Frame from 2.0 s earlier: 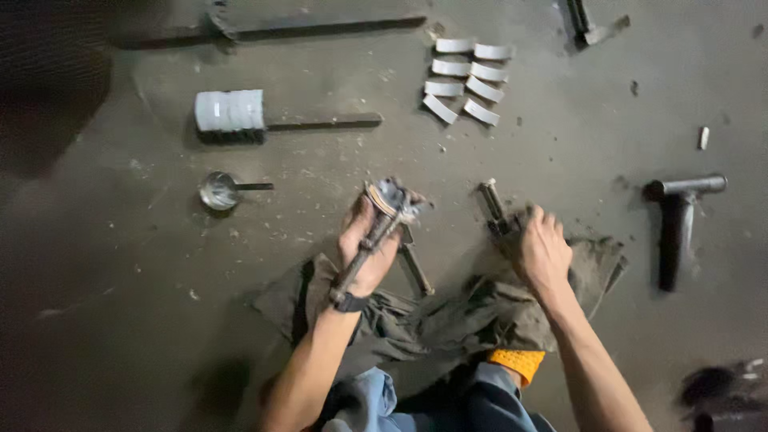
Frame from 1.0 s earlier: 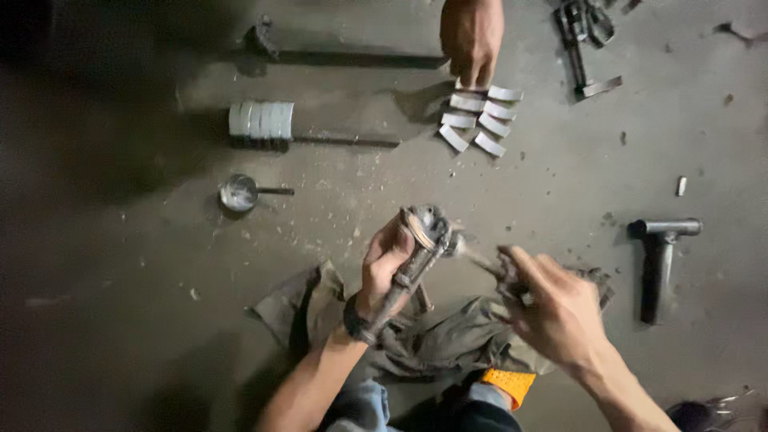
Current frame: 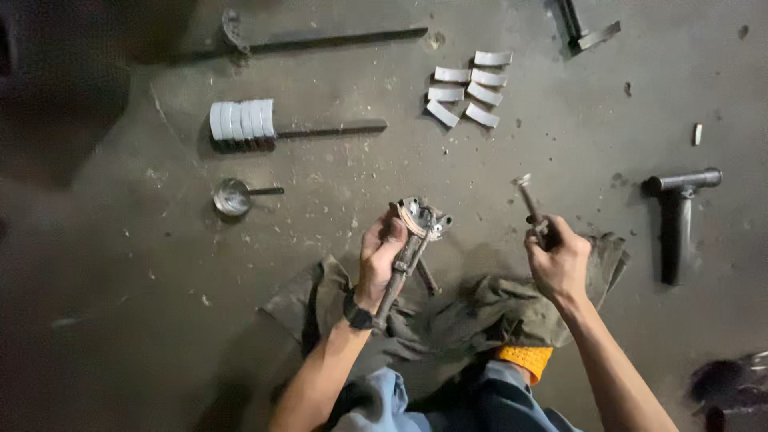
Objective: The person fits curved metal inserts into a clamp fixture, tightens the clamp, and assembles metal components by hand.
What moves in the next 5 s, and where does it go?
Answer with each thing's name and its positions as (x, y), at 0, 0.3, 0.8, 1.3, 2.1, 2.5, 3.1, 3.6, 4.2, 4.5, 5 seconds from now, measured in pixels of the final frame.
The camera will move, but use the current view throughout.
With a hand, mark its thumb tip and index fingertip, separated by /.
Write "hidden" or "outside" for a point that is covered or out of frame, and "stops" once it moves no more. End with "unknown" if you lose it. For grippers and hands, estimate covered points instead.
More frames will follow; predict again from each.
screw clamp with brake shoe assembly: (408, 252) (419, 235) (447, 216) (445, 218) (339, 240) (381, 235) (434, 255) (439, 279) (456, 314) (448, 280) (434, 235)
steel loop clamp with bolt: (536, 218) (515, 227) stops
steel loop clamp with bolt: (426, 275) (426, 275) (426, 275) (426, 275) (410, 230) (417, 208) (564, 248) (482, 333) (497, 359) (479, 313) (517, 268)
left hand: (395, 224)/(413, 210) (421, 216)/(406, 193) (458, 236)/(425, 174) (427, 219)/(431, 180) (355, 242)/(339, 221) (391, 244)/(381, 213) (435, 277)/(429, 248) (420, 297)/(435, 277) (455, 332)/(464, 300) (463, 289)/(458, 267) (426, 231)/(425, 214)
right hand: (537, 232)/(543, 227) (440, 288)/(441, 255) (481, 234)/(467, 257) (470, 244)/(467, 264) (428, 250)/(432, 248) (419, 213)/(428, 201) (594, 242)/(560, 213) (479, 362)/(426, 339) (509, 402)/(467, 377) (482, 351)/(462, 322) (504, 293)/(488, 266)

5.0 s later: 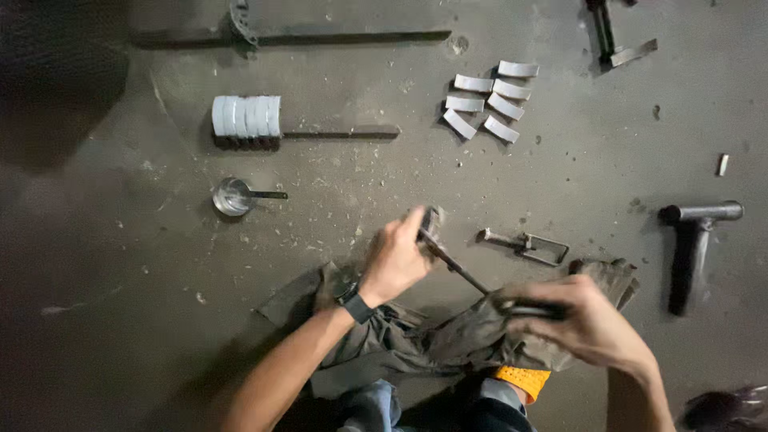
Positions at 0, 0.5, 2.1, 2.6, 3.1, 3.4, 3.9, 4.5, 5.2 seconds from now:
screw clamp with brake shoe assembly: (444, 254) (440, 243) outside hidden hidden hidden hidden hidden hidden
steel loop clamp with bolt: (534, 310) (477, 284) (405, 229) (437, 231) stops
steel loop clamp with bolt: (602, 26) (602, 26) (602, 26) (602, 26) (652, 6) (630, 147) (390, 202) (143, 244) (385, 159)
curved metal brake shoe: hidden hidden hidden hidden hidden (478, 198) (371, 245) (164, 265) (372, 206)
gray curved brake lining: (274, 115) (274, 115) (274, 115) (274, 115) (274, 115) (274, 115) (274, 115) (286, 114) (439, 224)
left hand: (436, 250)/(436, 232) (417, 251)/(417, 188) (24, 85)/outside unknown
right hand: (516, 330)/(501, 298) (457, 273)/(465, 266) (413, 253)/(411, 222) (503, 221)/(498, 206) (658, 20)/(665, 19) (650, 100)/(641, 99) (395, 178)/(391, 148) (289, 135)/(297, 135) (475, 269)/(478, 259)

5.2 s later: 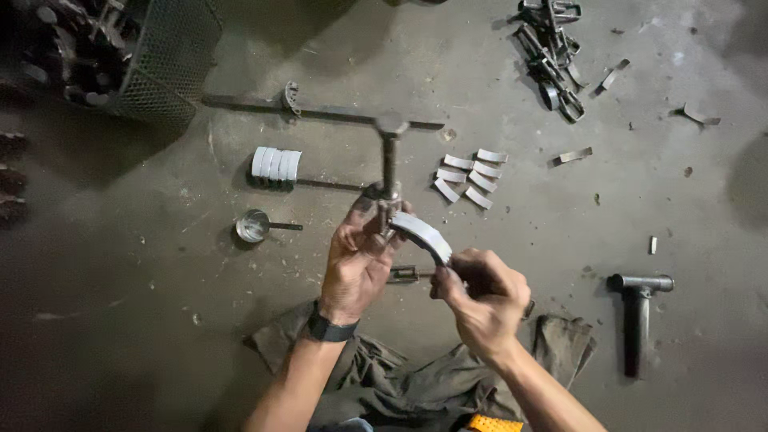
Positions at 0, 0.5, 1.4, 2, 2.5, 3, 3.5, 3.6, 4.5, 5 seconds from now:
steel loop clamp with bolt: (388, 186) (433, 204) (385, 220) (385, 232) (422, 226) (422, 244) (456, 293) (456, 293) (450, 217) (422, 218)
curved metal brake shoe: (374, 218) (417, 242) (378, 233) (373, 239) (406, 246) (402, 249) (412, 251) (413, 251) (428, 247) (415, 227)
gray curved brake lining: (421, 235) (416, 231) (382, 231) (377, 240) (405, 236) (392, 233) (397, 252) (397, 252) (418, 218) (404, 210)
curved insert with orange back: (445, 191) (445, 191) (445, 191) (436, 199) (437, 246) (426, 260) (422, 260) (422, 260) (433, 240) (412, 233)
left hand: (385, 244)/(381, 204) (405, 236)/(413, 216) (364, 227)/(374, 215) (361, 236)/(373, 221) (383, 233)/(404, 231) (380, 244)/(401, 225) (404, 272)/(417, 246) (404, 270)/(418, 245) (410, 228)/(430, 223) (401, 214)/(410, 208)
right hand: (445, 270)/(447, 264) (447, 204)/(443, 171) (448, 186)/(463, 153) (437, 190)/(440, 175) (453, 254)/(459, 245) (430, 282)/(444, 267) (426, 286)/(433, 272) (426, 285)/(434, 270) (443, 219)/(453, 197) (585, 157)/(577, 137)

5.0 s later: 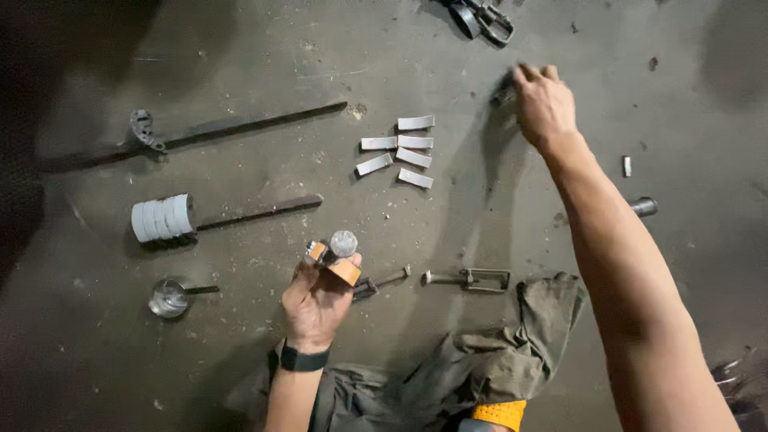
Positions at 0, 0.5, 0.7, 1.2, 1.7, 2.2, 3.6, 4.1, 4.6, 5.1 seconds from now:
steel loop clamp with bolt: (337, 252) (336, 252) (321, 274) (364, 307) (357, 285) (374, 296) (377, 324) (393, 338) (407, 352) (401, 330)
curved metal brake shoe: (330, 269) (319, 292) (302, 320) (324, 329) (353, 308) (369, 314) (299, 336) (327, 347) (361, 352) (389, 296)
gray curved brake lining: (313, 250) (293, 270) (273, 297) hidden hidden hidden hidden hidden hidden hidden
curved insert with orange back: (337, 266) (323, 285) (292, 310) hidden hidden hidden hidden hidden hidden hidden
curved steel strip: (506, 89) (403, 276) (342, 307) (330, 298) (360, 282) (373, 287) (326, 315) (355, 329) (388, 340) hidden
left hand: (307, 260)/(317, 248) (289, 292)/(311, 265) (272, 319)/(298, 291) (295, 331)/(322, 309) (319, 297)/(337, 285) (333, 302)/(347, 296) (324, 348)/(318, 317) (352, 358)/(339, 337) (377, 365)/(376, 345) (366, 338)/(368, 280)
right hand: (524, 90)/(508, 67) (408, 302)/(417, 275) (344, 353)/(356, 326) (337, 343)/(357, 317) (327, 312)/(330, 283) (320, 326)/(350, 307) (414, 316)/(429, 324) (422, 319)/(435, 344) (433, 344)/(445, 363) (431, 332)/(434, 361)

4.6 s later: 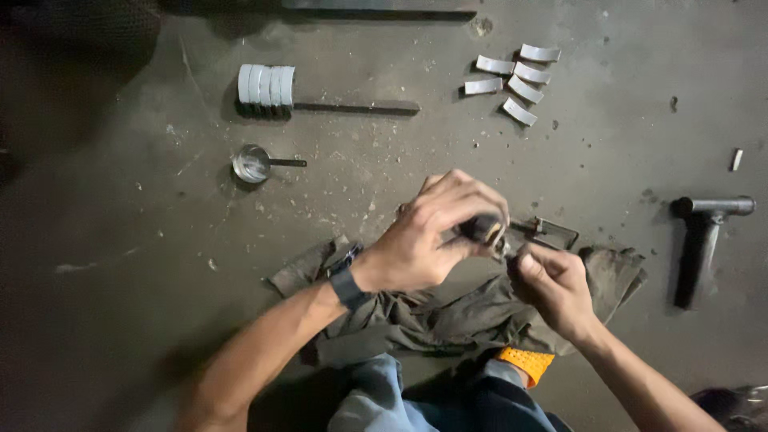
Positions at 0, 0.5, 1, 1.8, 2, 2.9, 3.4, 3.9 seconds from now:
steel loop clamp with bolt: (540, 230) (540, 230) (540, 230) (573, 231) (745, 344) (658, 303) (700, 339) (555, 230)
steel loop clamp with bolt: (504, 252) (498, 234) (483, 241) (398, 179) (408, 184) (417, 195) (422, 202) (434, 207)
curved metal brake shoe: (478, 228) (495, 199) (479, 199) (457, 211) (465, 215) (473, 228) stops
curved insert with orange back: hidden hidden hidden (451, 193) (459, 197) (469, 210) (472, 216) (468, 220)
curved steel strip: (494, 233) hidden hidden (446, 187) (454, 193) (464, 205) (468, 210) (465, 216)
left hand: (487, 247)/(501, 221) (465, 230)/(494, 169) (453, 230)/(474, 179) (412, 209)/(463, 213) (426, 215)/(476, 217) (437, 225)/(482, 232) (441, 232)/(481, 240) (451, 232)/(470, 238)
right hand: (521, 258)/(522, 283) (521, 248)/(512, 278) (504, 260)/(480, 281) (572, 248)/(584, 224) (589, 260)/(605, 215) (610, 270)/(647, 237) (588, 273)/(600, 251) (559, 235)/(577, 215)

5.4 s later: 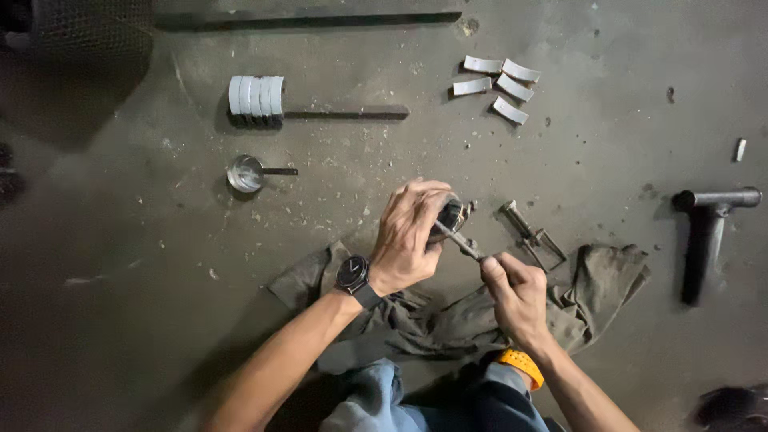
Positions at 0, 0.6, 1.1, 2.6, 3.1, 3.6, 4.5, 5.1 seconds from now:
steel loop clamp with bolt: (469, 208) (469, 208) (469, 208) (474, 338) (465, 371) (483, 258) (479, 274) (462, 233)
steel loop clamp with bolt: (468, 247) (461, 232) (448, 235) (452, 272) (463, 289) (471, 235) (446, 213) (396, 210)
curved metal brake shoe: (449, 217) (443, 195) (435, 189) (450, 250) (456, 259) (460, 216) (428, 170) (414, 187)
curved insert with orange back: hidden (441, 208) hidden hidden (466, 255) (467, 207) (444, 174) hidden
curved steel strip: hidden (442, 213) hidden (462, 248) (472, 258) (474, 209) hidden hidden
left hand: (430, 237)/(445, 196) (410, 209)/(401, 165) (432, 213)/(421, 176) (448, 287)/(452, 260) (462, 296)/(468, 265) (471, 249)/(460, 226) (395, 235)/(384, 210) (398, 209)/(398, 192)
right hand: (487, 258)/(490, 276) (486, 240)/(465, 265) (461, 246)/(445, 273) (488, 352)/(459, 322) (506, 370)/(481, 328) (505, 285)/(505, 261) (470, 243)/(454, 250) (449, 227)/(451, 224)

